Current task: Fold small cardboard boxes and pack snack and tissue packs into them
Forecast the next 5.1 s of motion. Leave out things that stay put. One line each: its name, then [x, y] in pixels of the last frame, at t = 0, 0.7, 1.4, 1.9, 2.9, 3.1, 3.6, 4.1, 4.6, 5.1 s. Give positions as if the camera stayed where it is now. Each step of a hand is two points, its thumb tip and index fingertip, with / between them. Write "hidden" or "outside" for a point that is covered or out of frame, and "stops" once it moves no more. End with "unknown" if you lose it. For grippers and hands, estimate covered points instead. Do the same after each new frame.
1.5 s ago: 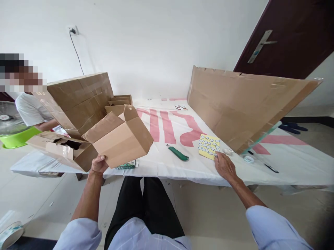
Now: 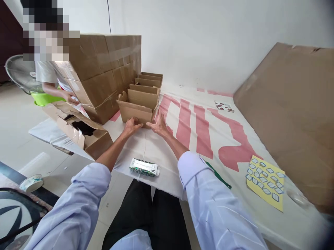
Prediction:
small open cardboard box: [137, 108] [142, 100] stops
small green and white pack: [144, 168] [143, 149] [137, 123] [138, 119] [141, 110] stops
small taped cardboard box: [88, 138] [88, 138] [88, 138] [88, 138] [88, 138] [88, 138] [88, 138] [95, 139] [147, 160] [153, 161]
left hand: [142, 125]/[138, 122] [130, 140]/[128, 134] [142, 129]/[138, 129] [141, 122]/[137, 122] [153, 125]/[153, 118] [138, 139]/[139, 128] [68, 119]/[66, 118] [77, 123]/[75, 125] [126, 154]/[126, 147] [135, 155]/[139, 147]
right hand: [145, 123]/[153, 108] [149, 157]/[148, 149] [157, 147]/[155, 141] [169, 159]/[166, 157] [170, 157]/[167, 156] [169, 156]/[166, 156] [164, 155]/[161, 151] [138, 159]/[137, 150] [180, 158]/[174, 152] [172, 154]/[171, 150]

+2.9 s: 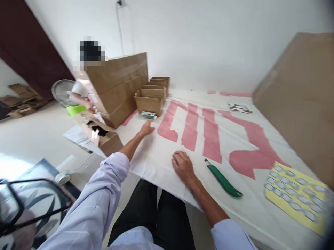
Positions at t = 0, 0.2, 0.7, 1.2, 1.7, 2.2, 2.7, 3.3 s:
small taped cardboard box: [105, 139] [105, 139] [105, 139] [107, 141] [148, 158] [154, 159] stops
left hand: [157, 128]/[157, 123] [141, 140]/[141, 130] [88, 125]/[86, 124] [93, 127]/[92, 129] [129, 152]/[130, 147] [136, 152]/[141, 147] [138, 154]/[140, 147] [139, 155]/[140, 143]
right hand: [173, 159]/[170, 158] [172, 158]/[170, 158] [166, 157]/[164, 153] [140, 158]/[140, 150] [177, 157]/[173, 152] [169, 153]/[169, 149] [173, 149]/[173, 146] [171, 150]/[171, 150]

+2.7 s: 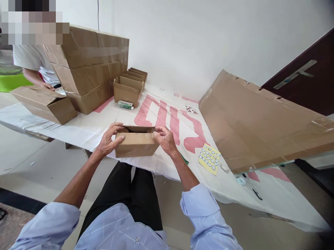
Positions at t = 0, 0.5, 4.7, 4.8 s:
right hand: [154, 132]/[153, 130] [152, 133]/[151, 134] [222, 164]/[220, 166] [222, 163]/[221, 166]

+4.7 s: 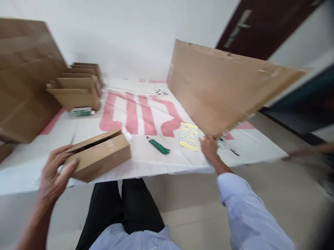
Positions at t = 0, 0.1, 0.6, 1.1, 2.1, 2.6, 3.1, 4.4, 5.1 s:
small taped cardboard box: [98, 156] [100, 155] [95, 154] [96, 153] [95, 156] [99, 157] [96, 157] [101, 150] [99, 139]
left hand: [75, 160]/[75, 158] [76, 159]/[76, 155] [81, 167]/[73, 143] [78, 162]/[74, 140] [79, 163]/[79, 143] [81, 167]/[80, 149] [68, 163]/[75, 144] [74, 172]/[57, 143] [74, 157]/[80, 137]
right hand: [198, 136]/[198, 139] [198, 135]/[199, 138] [188, 129]/[188, 124] [107, 142]/[104, 138] [106, 140]/[105, 140] [111, 140]/[110, 138] [122, 162]/[119, 165] [125, 139]/[132, 143] [130, 129]/[134, 117]

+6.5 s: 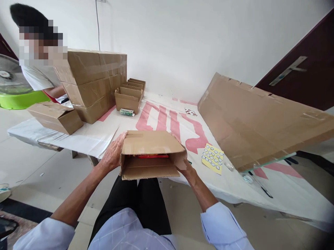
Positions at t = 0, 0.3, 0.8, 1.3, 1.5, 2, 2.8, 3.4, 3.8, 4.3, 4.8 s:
small taped cardboard box: [151, 154] [150, 158] [144, 146] [147, 153] [147, 152] [143, 141] [145, 131] stops
red snack bag: [153, 156] [151, 161] [147, 159] [143, 156] [142, 156] [157, 120] [137, 160] [136, 167] [135, 173] [140, 171] [142, 174]
left hand: [128, 152]/[125, 134] [127, 158]/[125, 139] [128, 162]/[126, 138] [130, 166]/[128, 139] [131, 166]/[128, 138] [128, 155]/[128, 132] [136, 154]/[133, 152] [129, 169]/[126, 161] [126, 176]/[128, 169] [130, 183]/[131, 173] [135, 197]/[137, 180]

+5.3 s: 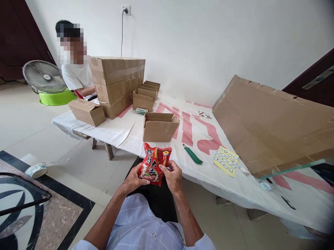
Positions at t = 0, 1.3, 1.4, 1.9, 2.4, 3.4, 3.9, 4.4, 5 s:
red snack bag: [154, 164] [153, 141] [156, 129] [156, 115] [155, 117] [164, 93] [167, 95] [163, 107] [155, 126]
left hand: [152, 183]/[151, 166] [149, 146]/[148, 138] [151, 141]/[149, 131] [154, 123]/[149, 117] [153, 126]/[149, 120] [161, 106]/[155, 95] [162, 107]/[155, 94] [156, 113]/[151, 110] [153, 128]/[146, 127]
right hand: [159, 163]/[162, 163] [158, 151]/[158, 150] [160, 139]/[160, 138] [159, 120]/[159, 121] [159, 123]/[158, 123] [170, 103]/[170, 102] [170, 105]/[171, 105] [169, 114]/[167, 117] [162, 129]/[162, 131]

